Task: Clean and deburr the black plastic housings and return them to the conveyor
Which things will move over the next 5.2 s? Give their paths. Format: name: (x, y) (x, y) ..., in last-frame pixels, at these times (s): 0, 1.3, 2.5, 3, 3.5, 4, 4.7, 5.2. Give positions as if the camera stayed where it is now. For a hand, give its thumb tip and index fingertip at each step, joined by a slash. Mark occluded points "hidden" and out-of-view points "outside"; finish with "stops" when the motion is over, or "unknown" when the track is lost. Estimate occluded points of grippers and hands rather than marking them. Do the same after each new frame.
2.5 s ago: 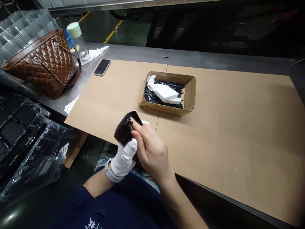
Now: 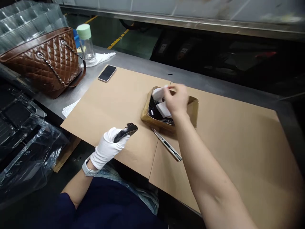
black ribbed plastic housing: (126, 132) (126, 137) (105, 130) (111, 131) (110, 138) (120, 140) (123, 137) (118, 147)
white wiping cloth: (159, 93) (128, 124) (121, 134) (128, 134) (128, 108) stops
white sponge block: (163, 109) (163, 109) (163, 109) (163, 109) (160, 104) (133, 137) (137, 127) (129, 140)
left hand: (128, 135)/(128, 134) (127, 136)/(131, 133) (114, 132)/(104, 120) (109, 134)/(107, 125) (112, 135)/(112, 130) (126, 141)/(127, 139) (126, 140)/(128, 139) (127, 141)/(128, 142)
right hand: (163, 84)/(162, 90) (128, 120)/(123, 115) (119, 130)/(117, 122) (134, 123)/(125, 119) (149, 102)/(155, 96) (127, 139)/(126, 130) (126, 136)/(125, 127) (125, 137)/(125, 136)

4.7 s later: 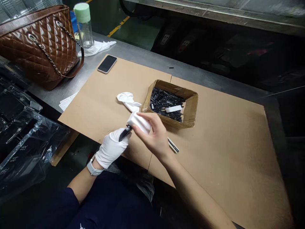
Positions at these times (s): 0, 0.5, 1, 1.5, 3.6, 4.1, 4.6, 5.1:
black ribbed plastic housing: (125, 133) (120, 143) hidden hidden (107, 127) (118, 132) (128, 140) (131, 147)
white sponge block: (139, 123) (132, 135) (140, 136) (143, 135) (130, 142) (140, 143) (171, 150) (170, 161)
left hand: (129, 136)/(130, 135) (129, 137)/(130, 137) (133, 137)/(133, 137) (134, 135)/(136, 139) (110, 126)/(112, 119) (117, 126)/(128, 124) (126, 131)/(130, 130) unknown
right hand: (130, 132)/(130, 123) (130, 133)/(129, 132) (134, 135)/(134, 134) (136, 136)/(137, 135) (123, 144)/(126, 141) (130, 144)/(135, 144) (177, 148)/(173, 141) (180, 157)/(169, 149)

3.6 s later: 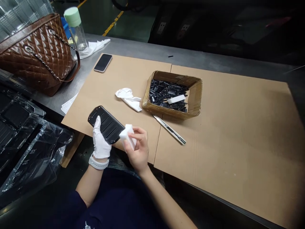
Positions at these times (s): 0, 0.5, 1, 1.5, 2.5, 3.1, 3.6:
black ribbed plastic housing: (106, 125) (118, 128) (127, 135) (131, 141) (139, 155) (138, 149) hidden
white sponge block: (128, 136) (132, 132) (166, 135) (164, 145) (171, 155) (153, 148) (141, 146)
left hand: (109, 123)/(112, 116) (116, 123)/(126, 119) (125, 126)/(129, 125) unknown
right hand: (123, 139)/(125, 136) (129, 139)/(133, 137) (178, 137)/(175, 131) (182, 146)/(171, 140) (180, 175)/(189, 164) (152, 158)/(158, 153) (140, 152)/(138, 150)

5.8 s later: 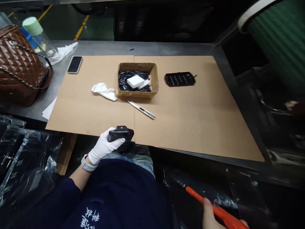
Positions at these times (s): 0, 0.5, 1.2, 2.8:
black ribbed plastic housing: (121, 137) (90, 146) (74, 154) (67, 156)
orange air blow gun: (160, 164) (150, 154) (98, 149) (102, 155)
left hand: (125, 140)/(123, 130) (93, 147)/(94, 143) (72, 152)/(75, 148) (66, 149)/(68, 150)

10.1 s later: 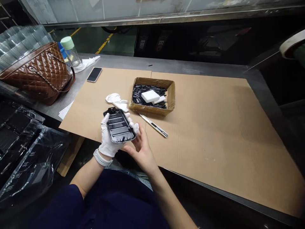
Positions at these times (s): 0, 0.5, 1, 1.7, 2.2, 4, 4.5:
black ribbed plastic housing: (119, 125) (116, 131) (116, 130) (108, 125) (98, 126) (94, 125) (110, 130)
white wiping cloth: (117, 101) (117, 101) (117, 101) (117, 101) (111, 99) (100, 124) (126, 119)
left hand: (110, 114)/(125, 114) (111, 121)/(126, 118) (109, 120)/(126, 117) (102, 116)/(114, 112) (97, 124)/(98, 119) (96, 127)/(98, 128) (112, 132)/(114, 133)
right hand: (124, 144)/(136, 121) (119, 143)/(130, 120) (128, 134)/(129, 120) (126, 145)/(119, 140) (111, 102)/(112, 99) (98, 110)/(87, 120) (129, 120)/(121, 120)

